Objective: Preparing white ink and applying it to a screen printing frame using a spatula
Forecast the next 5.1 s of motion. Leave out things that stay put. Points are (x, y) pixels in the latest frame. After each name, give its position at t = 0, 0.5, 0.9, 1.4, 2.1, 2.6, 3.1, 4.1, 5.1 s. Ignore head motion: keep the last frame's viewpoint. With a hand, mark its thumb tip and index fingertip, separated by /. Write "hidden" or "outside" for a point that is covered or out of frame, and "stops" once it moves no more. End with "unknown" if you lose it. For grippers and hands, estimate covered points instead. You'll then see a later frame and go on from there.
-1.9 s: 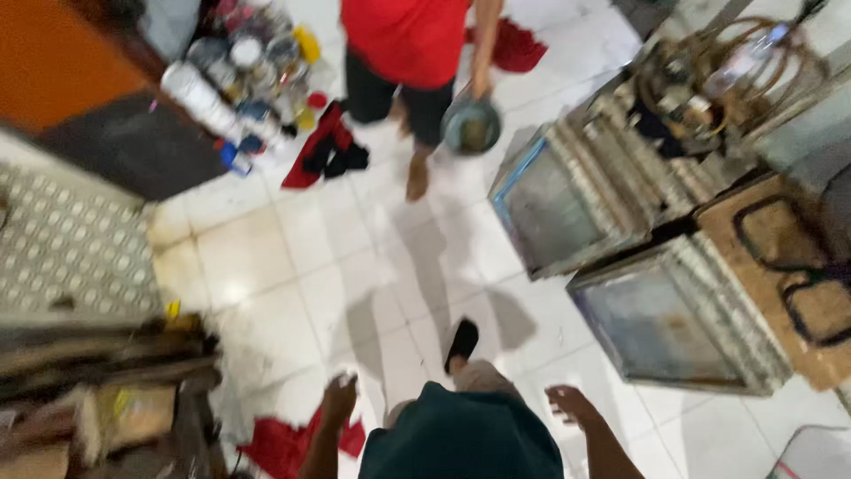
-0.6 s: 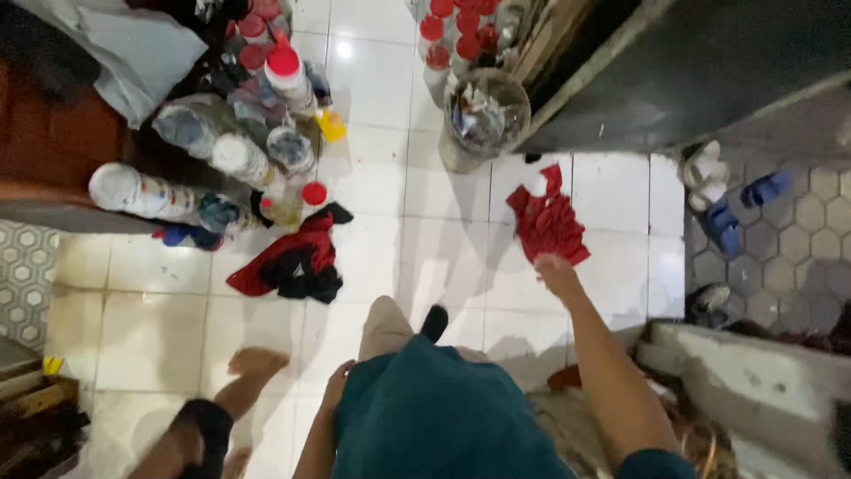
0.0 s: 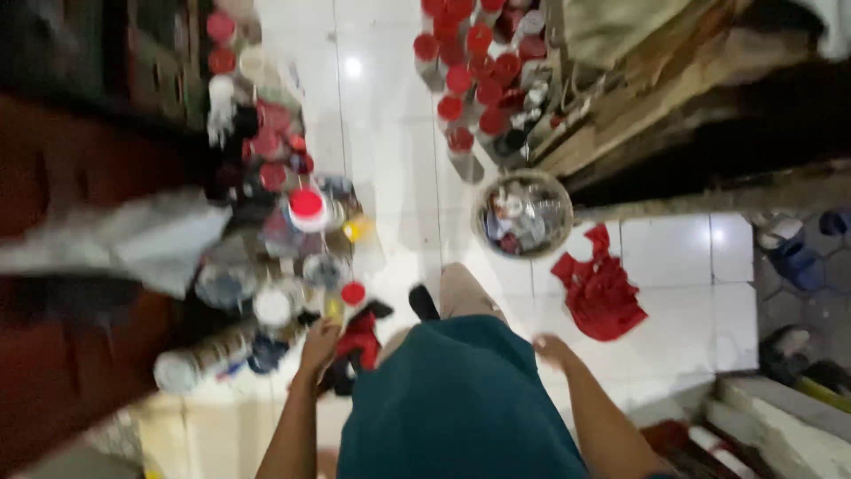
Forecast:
white labeled jar of black ink: (460, 150) (460, 150) (460, 150) (460, 150) (460, 150) (457, 145) (468, 132) (475, 58) (439, 22)
dark red jar lid: (460, 138) (460, 138) (460, 138) (460, 138) (460, 138) (460, 144) (474, 133) (480, 66) outside
left hand: (345, 318)/(337, 313) (341, 156)/(332, 155) outside outside outside outside outside (461, 23)/(473, 30) outside/(452, 6)
right hand: (525, 340)/(529, 338) (489, 89)/(486, 89) outside/(451, 5) (369, 7)/(381, 21) (454, 86)/(460, 90) (464, 150)/(472, 150) (468, 125)/(481, 138) (474, 59)/(493, 68) outside

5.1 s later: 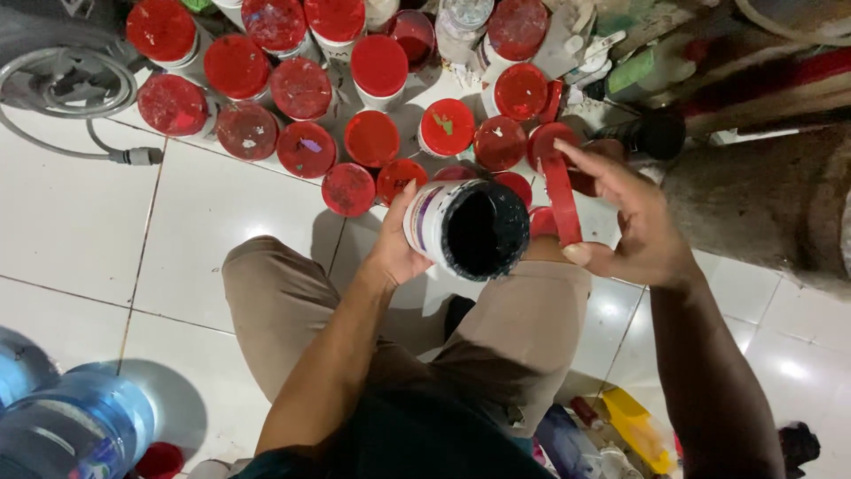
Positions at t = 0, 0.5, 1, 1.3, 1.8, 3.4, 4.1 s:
white labeled jar of black ink: (463, 226) (463, 224) (531, 218) (675, 221) (602, 232) (591, 213) (591, 213)
dark red jar lid: (561, 200) (514, 235) (599, 221) (757, 229) (618, 229) (605, 215) (605, 215)
red jar lid: (602, 153) (602, 153) (602, 153) (602, 153) (602, 153) (631, 160) (532, 168)
left hand: (416, 175)/(452, 189) (418, 183)/(447, 200) (492, 179)/(497, 194) (602, 206)/(593, 180) (361, 338)/(341, 293) (341, 329)/(316, 294) (349, 327)/(323, 292)
right hand: (556, 255)/(555, 151) (513, 272)/(519, 196) (582, 267)/(604, 179) (714, 253)/(773, 187) (611, 240)/(638, 211) (637, 158)/(649, 160) (575, 188)/(617, 130)

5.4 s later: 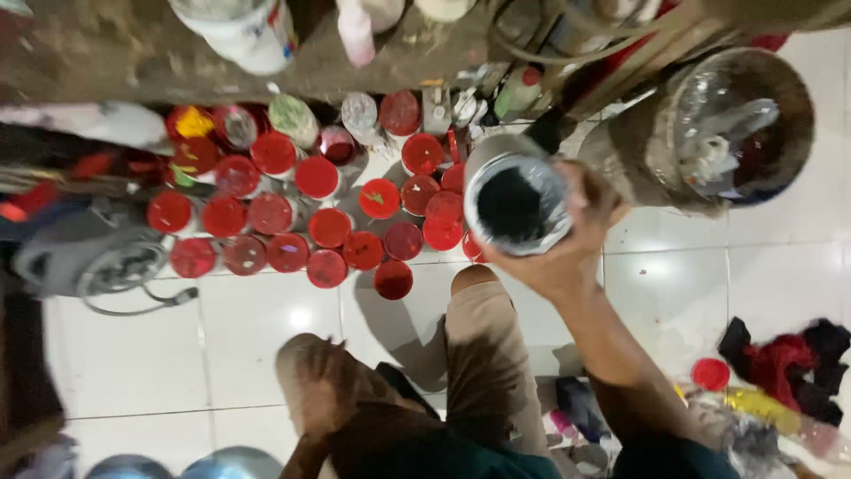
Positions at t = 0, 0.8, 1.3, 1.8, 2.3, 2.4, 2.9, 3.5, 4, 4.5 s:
white ink jar with gray-smeared rim: (516, 200) hidden hidden outside outside outside outside outside outside outside

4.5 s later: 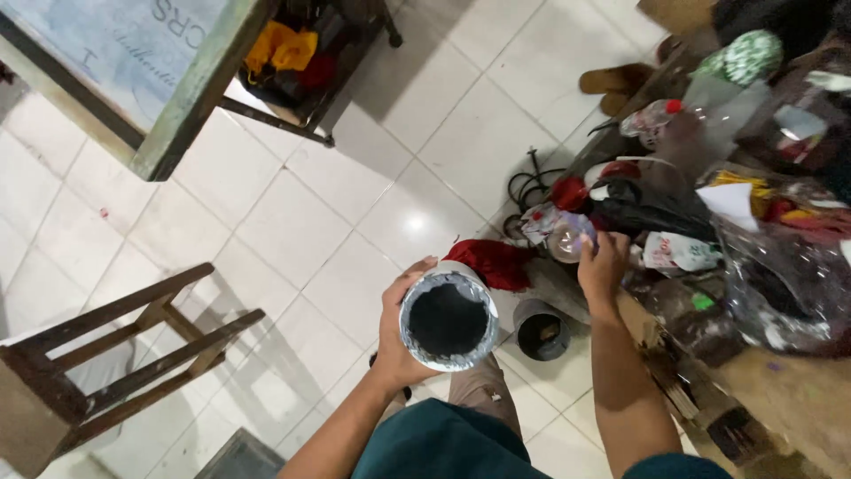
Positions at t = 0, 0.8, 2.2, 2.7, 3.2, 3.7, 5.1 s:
white ink jar with gray-smeared rim: (448, 317) (228, 454) (347, 406) (363, 367) (362, 362) (340, 356) hidden
purple spatula: (580, 233) outside (380, 473) (521, 305) (588, 237) (589, 237) hidden
left hand: (470, 359)/(418, 279) (253, 476)/(194, 431) (377, 416)/(316, 388) (396, 386)/(340, 353) (392, 383)/(339, 338) (357, 385)/(309, 332) unknown
right hand: (589, 241)/(593, 241) outside (382, 470)/(402, 448) (520, 324)/(525, 314) (589, 245)/(589, 235) (591, 258)/(608, 235) (195, 104)/(217, 96)

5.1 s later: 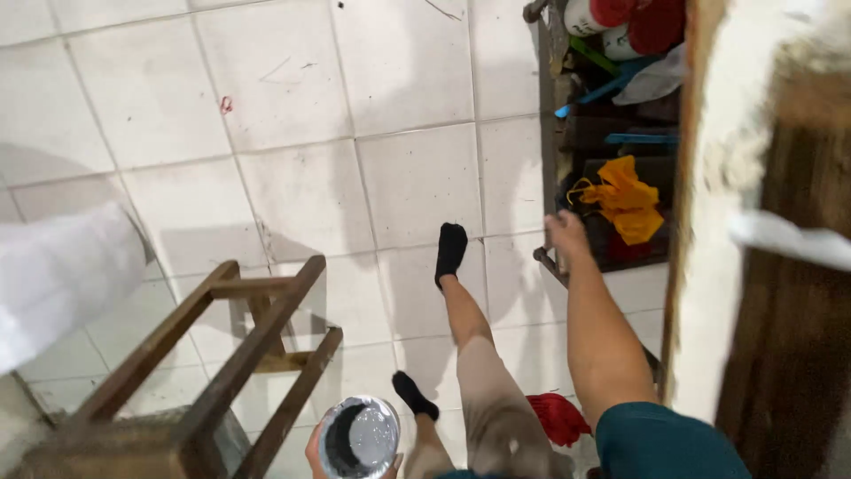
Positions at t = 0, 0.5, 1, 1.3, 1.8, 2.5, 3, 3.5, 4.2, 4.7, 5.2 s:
white ink jar with gray-smeared rim: hidden hidden hidden (356, 444) outside outside outside outside outside outside outside
blue plastic spatula: (641, 138) (641, 138) (589, 161) (525, 226) outside outside outside outside outside outside outside
right hand: (543, 217)/(557, 212) (612, 125)/(620, 125) (570, 191)/(561, 188) (534, 287)/(525, 282) outside unknown

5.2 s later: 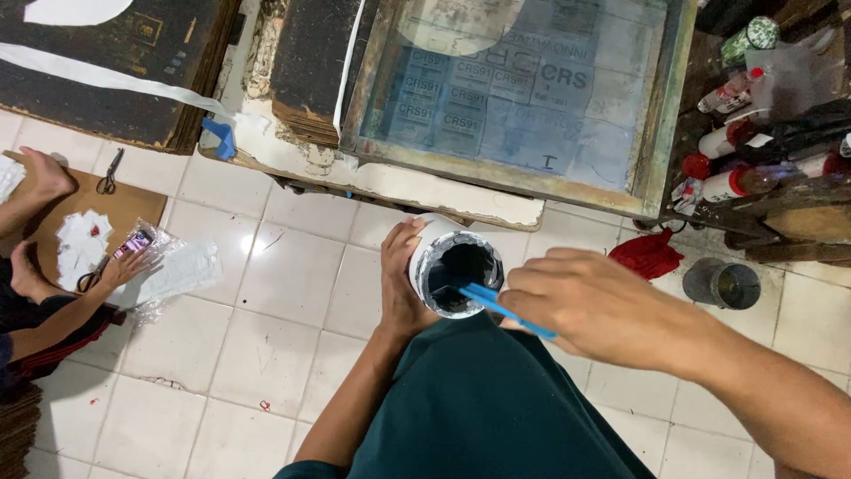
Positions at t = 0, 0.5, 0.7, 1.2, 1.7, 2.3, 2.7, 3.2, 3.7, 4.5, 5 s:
white ink jar with gray-smeared rim: (455, 269) (450, 274) (449, 278) (454, 279) (449, 277) (451, 239) (472, 189) (402, 188) (356, 188) (393, 153) (401, 149)
blue plastic spatula: (503, 309) (492, 288) (499, 309) (501, 299) (498, 305) (512, 250) (526, 179) (426, 206) (383, 195) (449, 171) (463, 172)
left hand: (469, 281)/(420, 242) (468, 306)/(421, 243) (465, 307)/(420, 246) (462, 307)/(418, 253) (460, 298)/(413, 252) (453, 244)/(416, 217) (475, 194)/(433, 172) (413, 211)/(367, 152) (368, 215)/(329, 145) (410, 180)/(349, 122) (425, 173)/(344, 129)
right hand: (516, 309)/(512, 305) (500, 307)/(499, 288) (507, 322)/(507, 311) (512, 308)/(499, 294) (498, 320)/(496, 304) (514, 258)/(530, 263) (538, 184)/(534, 202) (432, 218)/(428, 198) (374, 214)/(386, 198) (467, 178)/(448, 166) (476, 167)/(456, 162)

